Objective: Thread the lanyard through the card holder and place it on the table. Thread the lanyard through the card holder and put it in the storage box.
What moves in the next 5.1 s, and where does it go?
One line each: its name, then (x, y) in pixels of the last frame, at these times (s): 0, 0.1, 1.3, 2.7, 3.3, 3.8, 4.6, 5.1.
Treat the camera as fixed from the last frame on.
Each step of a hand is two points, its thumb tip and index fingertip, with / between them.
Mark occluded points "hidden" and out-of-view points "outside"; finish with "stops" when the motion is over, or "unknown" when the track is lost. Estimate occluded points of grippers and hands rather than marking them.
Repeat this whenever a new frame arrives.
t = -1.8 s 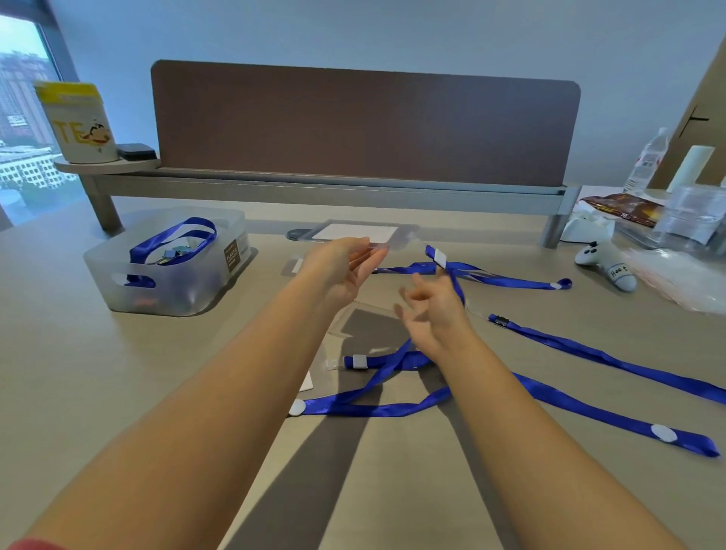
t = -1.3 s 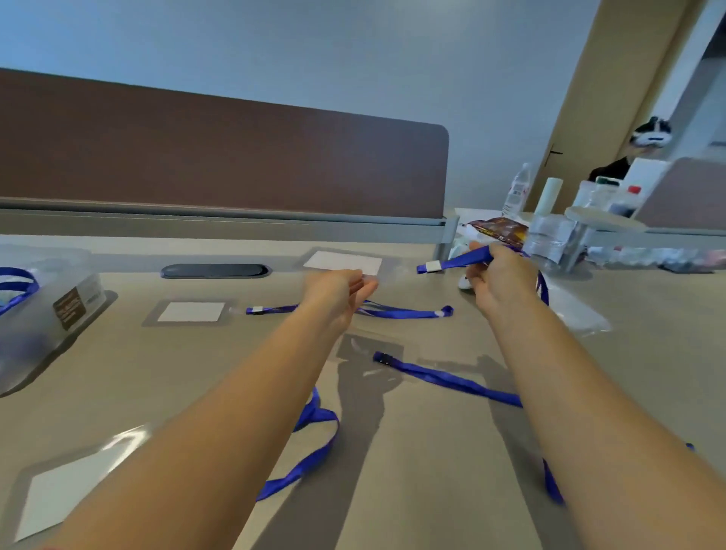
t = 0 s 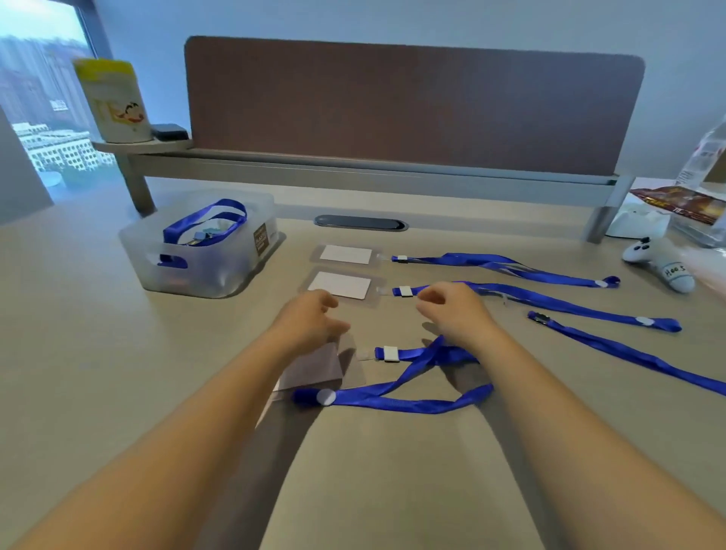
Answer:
clear card holder with white card: (312, 366) (312, 366) (345, 314) (315, 319) (335, 313) (331, 311) (315, 316) (320, 311)
blue lanyard with white buckle: (408, 379) (408, 379) (453, 376) (432, 383) (406, 395) (404, 396) (397, 392) (389, 390)
left hand: (350, 321)/(336, 295) (338, 344)/(325, 310) (348, 263)/(330, 229) (347, 256)/(336, 246) (340, 255)/(341, 229) (320, 306)/(316, 280) (328, 231)/(329, 233) (319, 231)/(330, 241)
right hand: (417, 299)/(414, 287) (397, 314)/(394, 299) (376, 267)/(366, 270) (367, 259)/(360, 282) (347, 258)/(339, 268) (343, 249)/(335, 255) (337, 239)/(335, 249) (333, 234)/(330, 244)

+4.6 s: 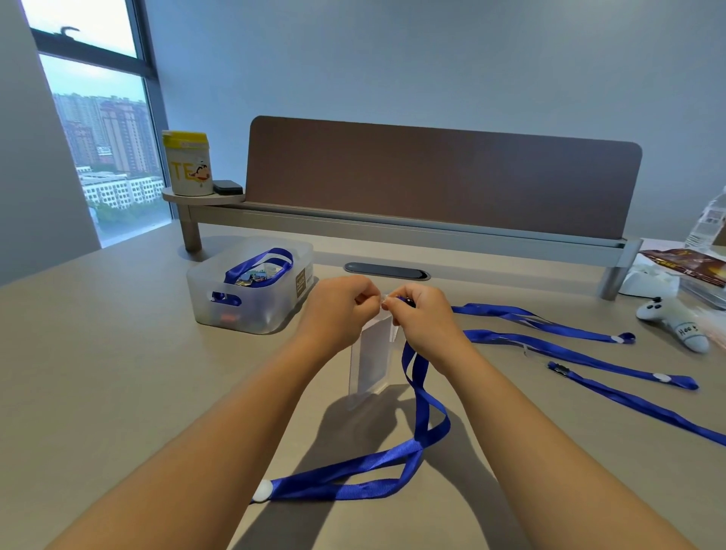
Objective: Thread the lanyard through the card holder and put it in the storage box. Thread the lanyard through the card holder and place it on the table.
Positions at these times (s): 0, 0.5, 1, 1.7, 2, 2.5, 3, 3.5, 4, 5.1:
clear card holder with white card: (372, 353) (378, 349) (385, 324) (376, 277) (356, 292) (307, 362) (300, 336) (232, 271) (176, 233) (456, 306)
blue lanyard with white buckle: (421, 437) (412, 433) (408, 428) (406, 431) (380, 398) (353, 426) (340, 387) (314, 276) (253, 265) (264, 269)
left hand: (379, 282)/(377, 283) (370, 282)/(379, 290) (396, 300)/(393, 280) (363, 267)/(362, 259) (350, 274)/(350, 264) (314, 342)/(316, 329) (300, 316)/(302, 309) (221, 225)/(226, 224) (161, 212)/(167, 211) (447, 304)/(450, 302)
right hand: (384, 289)/(380, 297) (382, 285)/(377, 292) (399, 279)/(388, 287) (404, 281)/(400, 288) (420, 258)/(419, 243) (367, 430)/(363, 402) (351, 372)/(359, 379) (315, 227)/(310, 232) (255, 232)/(258, 222) (507, 330)/(503, 321)

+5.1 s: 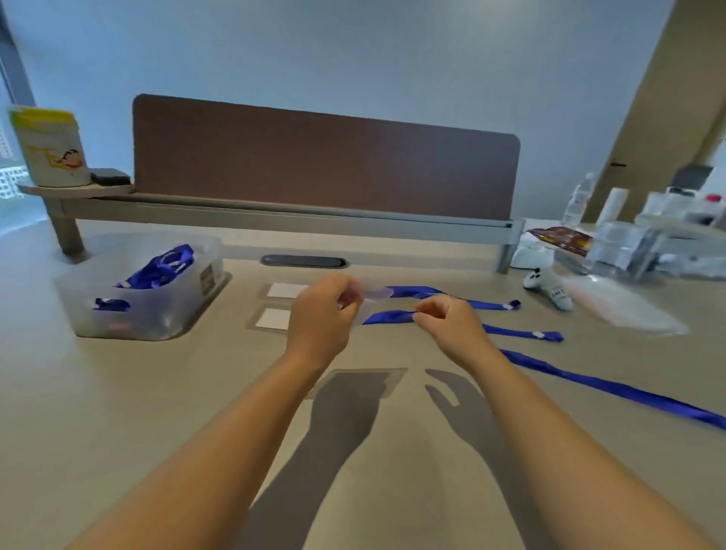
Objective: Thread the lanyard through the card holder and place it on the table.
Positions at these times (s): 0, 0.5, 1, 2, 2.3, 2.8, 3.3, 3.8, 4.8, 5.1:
clear card holder with white card: (365, 290) (433, 307) (420, 310) (385, 300) (372, 321) (367, 292) (363, 330) (359, 316) (358, 303) (332, 280)
blue lanyard with black buckle: (613, 388) (622, 382) (612, 390) (499, 409) (485, 411) (469, 413) (465, 415) (460, 409) (451, 390) (452, 392)
left hand: (356, 289)/(359, 287) (424, 300)/(426, 298) (406, 302)/(409, 301) (377, 280)/(371, 277) (368, 280)/(368, 262) (355, 289)/(369, 276) (377, 291)/(376, 276) (363, 279)/(361, 281) (344, 304)/(345, 337) (336, 291)/(335, 286)
right hand: (413, 309)/(411, 301) (469, 345)/(468, 336) (450, 352)/(452, 353) (403, 282)/(398, 301) (394, 279)/(389, 290) (380, 265)/(376, 296) (377, 289)/(372, 298) (367, 286)/(359, 290) (384, 282)/(373, 284) (402, 301)/(394, 291)

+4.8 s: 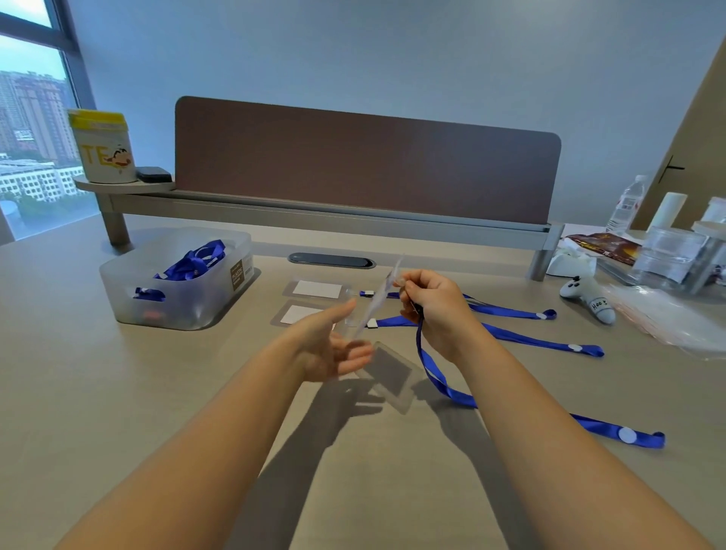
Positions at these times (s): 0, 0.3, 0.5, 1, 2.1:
clear card holder with white card: (374, 304) (350, 279) (363, 268) (386, 280) (294, 337)
blue lanyard with black buckle: (465, 400) (466, 402) (522, 406) (485, 385) (514, 381)
left hand: (361, 303)/(361, 338) (353, 290)/(352, 285) (369, 278)/(369, 275) (395, 290)/(393, 283) (297, 347)/(293, 337)
right hand: (403, 283)/(390, 285) (421, 303)/(414, 292) (410, 342)/(379, 334) (482, 308)/(465, 300) (427, 345)/(425, 343)

